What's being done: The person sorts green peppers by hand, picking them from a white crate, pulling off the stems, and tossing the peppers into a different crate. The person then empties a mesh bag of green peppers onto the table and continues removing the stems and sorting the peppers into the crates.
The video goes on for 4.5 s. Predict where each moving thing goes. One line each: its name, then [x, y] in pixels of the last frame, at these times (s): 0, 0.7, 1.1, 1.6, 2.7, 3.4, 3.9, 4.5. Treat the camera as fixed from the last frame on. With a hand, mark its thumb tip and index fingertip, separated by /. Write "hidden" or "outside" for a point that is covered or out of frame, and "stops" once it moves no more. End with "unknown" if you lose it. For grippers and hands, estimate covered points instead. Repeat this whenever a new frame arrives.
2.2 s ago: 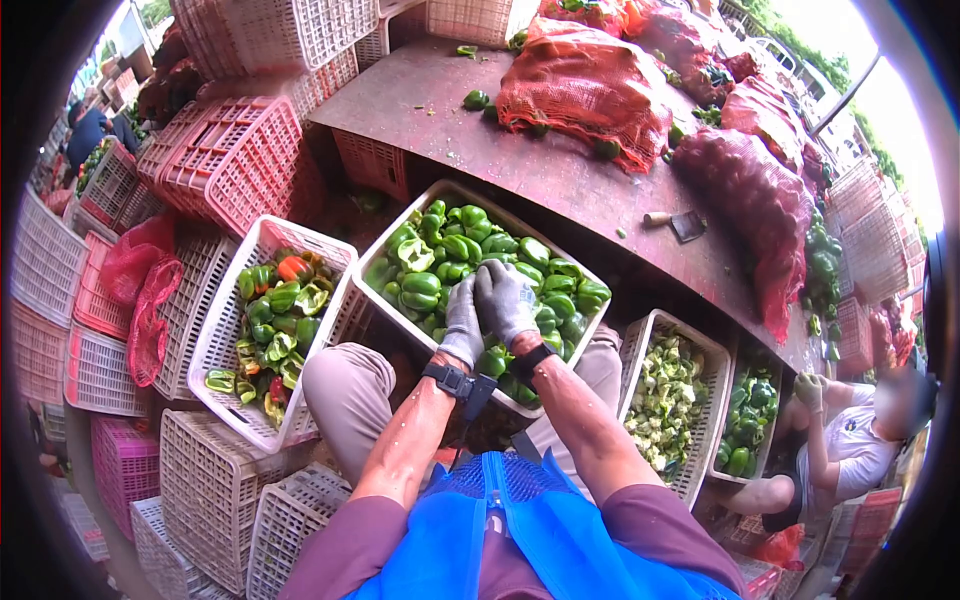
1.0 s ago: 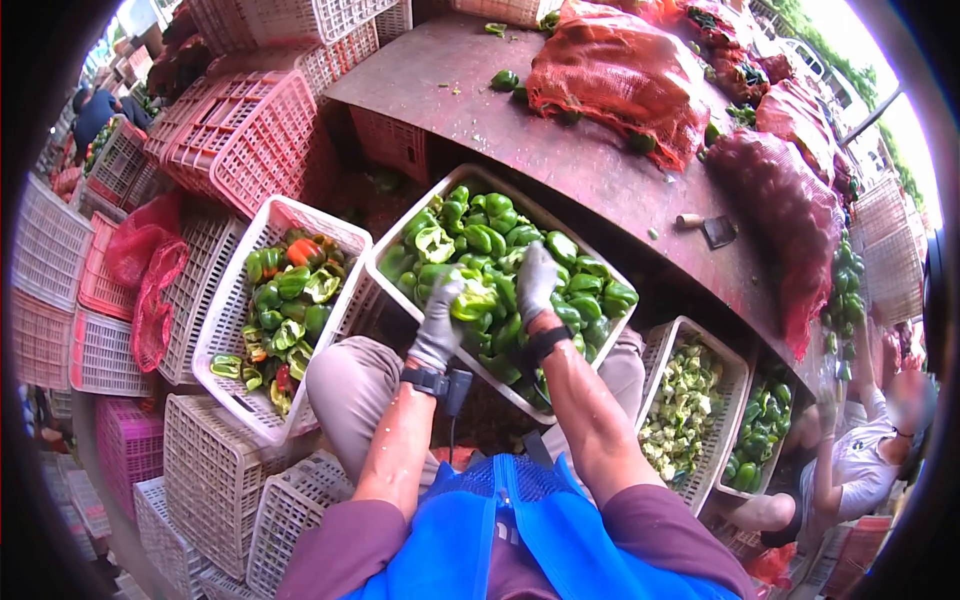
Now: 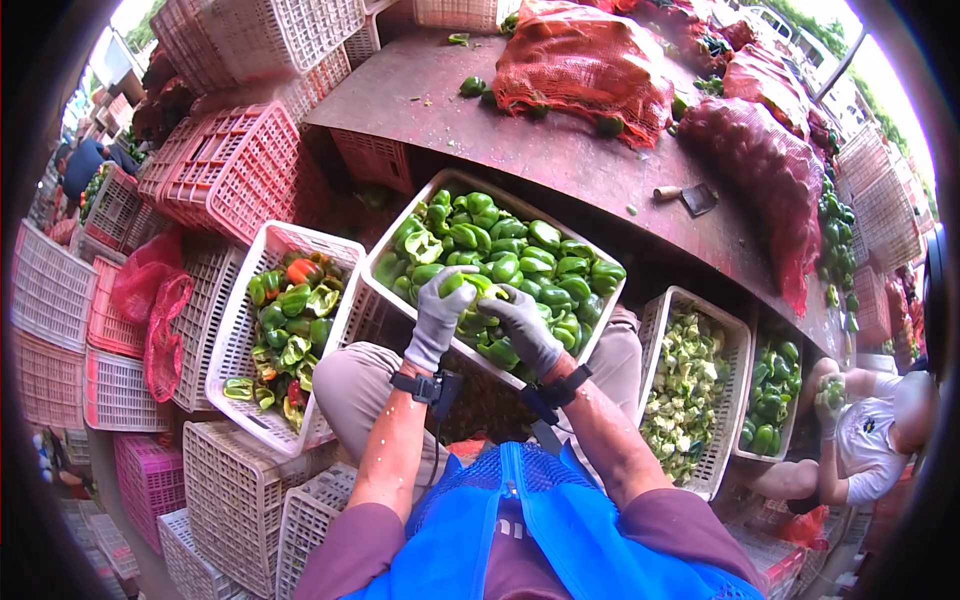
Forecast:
green bell pepper: [465, 286] [475, 262] [473, 252] stops
left hand: [471, 288]/[475, 271] [501, 272]/[487, 233] [534, 276]/[532, 272] [498, 295]/[494, 287] [535, 329]/[536, 310] [495, 282]/[485, 241] [535, 306]/[539, 313] [527, 359]/[521, 345]
right hand: [483, 297]/[477, 292] [550, 297]/[554, 280] [539, 288]/[551, 275] [559, 341]/[543, 303] [548, 280]/[545, 280] [585, 273]/[574, 269] [570, 287]/[562, 282] [548, 297]/[546, 296]

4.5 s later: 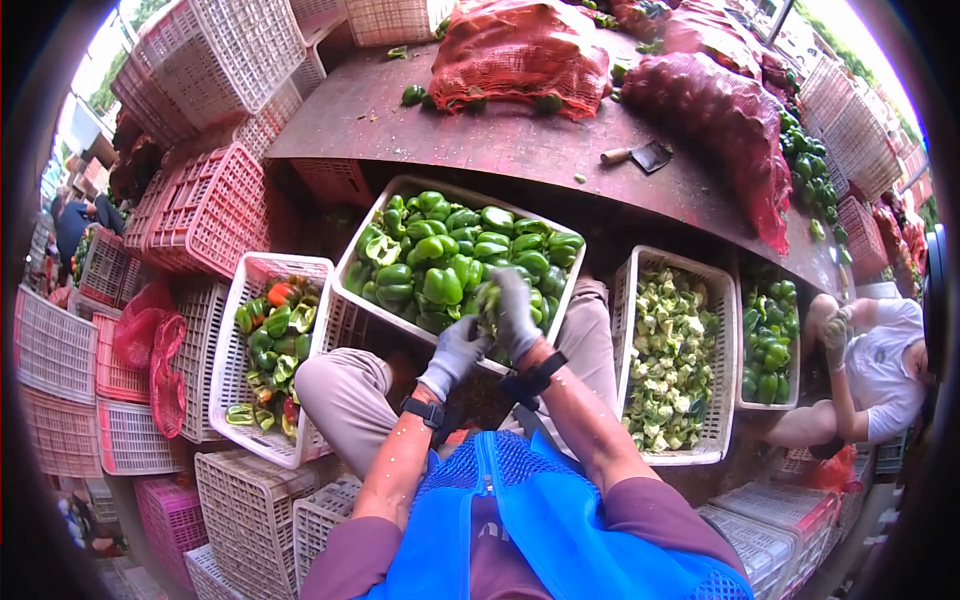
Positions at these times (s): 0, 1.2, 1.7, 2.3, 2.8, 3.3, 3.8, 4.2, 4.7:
left hand: [489, 337]/[483, 324] [469, 296]/[456, 258] [446, 277]/[434, 261] [425, 256]/[407, 234] [406, 233]/[398, 240] [501, 56]/[493, 68] outside/[486, 4] [507, 14]/[495, 9] [500, 32]/[494, 19]
right hand: [497, 273]/[497, 273] [465, 277]/[469, 245] [454, 254]/[461, 222] [412, 234]/[403, 215] [438, 165]/[440, 161] [623, 118]/[623, 133] [613, 72]/[613, 84] outside [514, 1]/[521, 2]

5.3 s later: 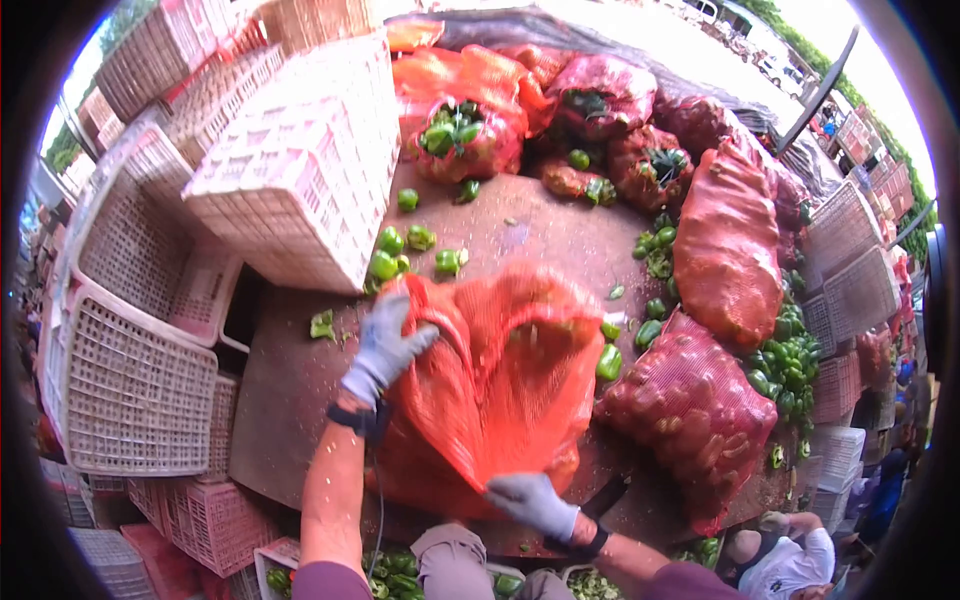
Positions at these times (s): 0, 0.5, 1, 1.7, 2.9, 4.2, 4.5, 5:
orange mesh bag: [487, 387] [540, 445] [547, 479] [482, 571] [423, 492] [444, 413] [459, 420] [484, 398]
left hand: [435, 334]/[411, 299] [550, 581]/[547, 588] outside [146, 519]/[176, 478] outside/[427, 549] [293, 485]/[295, 472] [350, 487]/[360, 481] unknown
right hand: [491, 499]/[493, 494] [588, 529]/[589, 519] [620, 490]/[614, 472] [696, 543]/[674, 590] [456, 503]/[440, 452] [470, 516]/[425, 479] [502, 539]/[513, 534] [649, 358]/[679, 312]

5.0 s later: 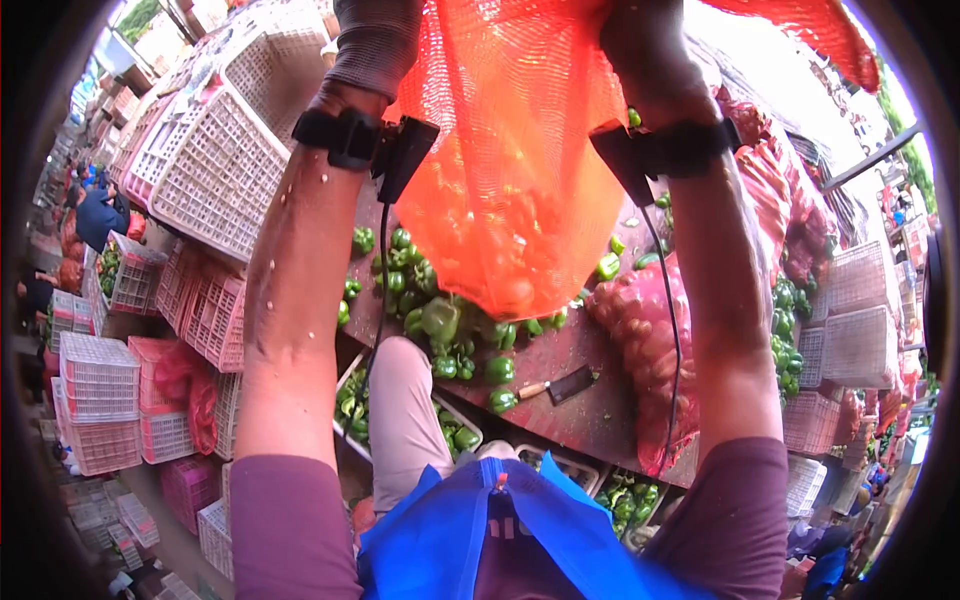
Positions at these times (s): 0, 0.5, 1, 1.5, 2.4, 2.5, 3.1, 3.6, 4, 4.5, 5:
orange mesh bag: [510, 157] [568, 161] [654, 222] [545, 480] hidden hidden [408, 532] stops
large green bell pepper: hidden hidden hidden hidden hidden hidden [359, 363] [359, 363] [365, 360] [354, 384] [368, 444]
left hand: outside outside [679, 219]/[690, 198] [581, 429]/[575, 426] [511, 376]/[502, 372] [505, 369]/[496, 365] [447, 394]/[433, 390] [353, 403]/[350, 411] [369, 356]/[350, 344] [341, 375]/[340, 368] [355, 432]/[355, 430]
right hand: [552, 78]/[556, 66] [635, 107]/[634, 69] [683, 227]/[711, 171] [559, 574]/[568, 565] [581, 451]/[581, 449] [566, 433]/[567, 431] [526, 397]/[537, 395] [470, 413]/[474, 391] [439, 390]/[431, 371] [394, 350]/[394, 333] [359, 426]/[361, 424]

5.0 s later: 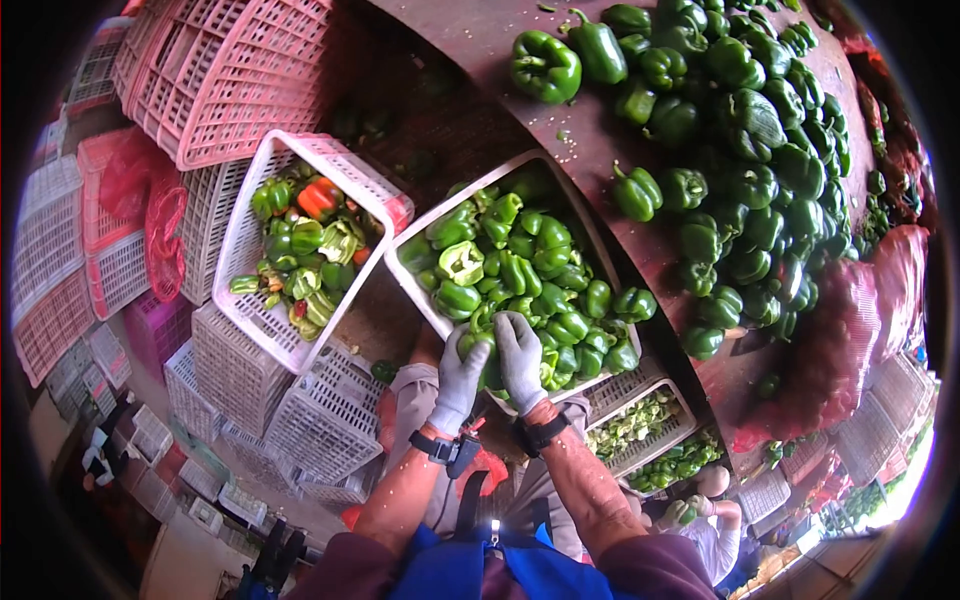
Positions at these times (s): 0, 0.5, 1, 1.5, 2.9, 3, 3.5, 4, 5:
large green bell pepper: [480, 345] [472, 345] [485, 321] [500, 310] [480, 369] [465, 322] [477, 295] [472, 300] [474, 303]
left hand: [486, 342]/[467, 319] [485, 352]/[464, 325] [498, 320]/[476, 309] [523, 316]/[495, 301] [502, 368]/[492, 354] [492, 327]/[473, 313] [491, 300]/[469, 279] [495, 312]/[475, 275] [480, 333]/[482, 335]
right hand: [494, 327]/[494, 319] [470, 334]/[479, 315] [512, 310]/[508, 318] [541, 281]/[528, 294] [598, 402]/[609, 389] [615, 425]/[631, 413] [511, 293]/[524, 258] [503, 299]/[510, 260] [566, 351]/[575, 337]

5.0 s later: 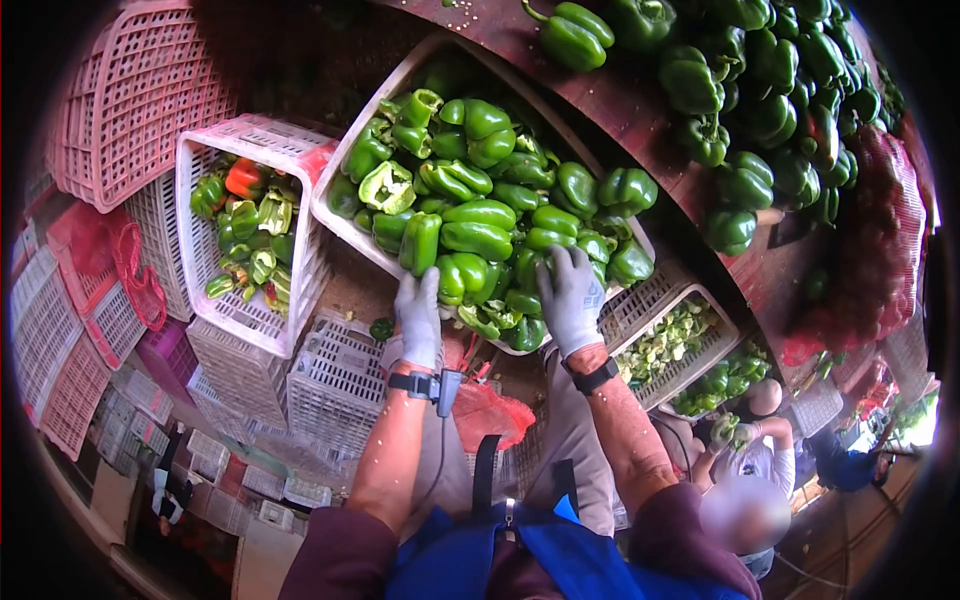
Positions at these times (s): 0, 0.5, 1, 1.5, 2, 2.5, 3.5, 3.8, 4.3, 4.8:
green bell pepper with long stem: [627, 190] [627, 190] [636, 192] [551, 292] [548, 301] [501, 325] [463, 342] [450, 386] [441, 358] [414, 99]
pepper stem core: hidden hidden hidden hidden hidden hidden hidden hidden [466, 341] [599, 314]
left hand: [429, 268]/[437, 269] [415, 235]/[373, 228] [438, 237]/[390, 225] [578, 312]/[547, 256] [584, 332]/[534, 273] [524, 308]/[528, 309] [473, 349]/[492, 325] [468, 389]/[473, 379] [467, 380]/[461, 361] [431, 112]/[397, 63]
right hand: [544, 268]/[552, 248] [573, 235]/[588, 198] [622, 180]/[678, 202] [587, 288]/[586, 253] [586, 289]/[568, 282] [554, 269]/[547, 281] [495, 349]/[478, 304] [477, 381]/[466, 352] [477, 354]/[473, 330] [591, 320]/[607, 299]

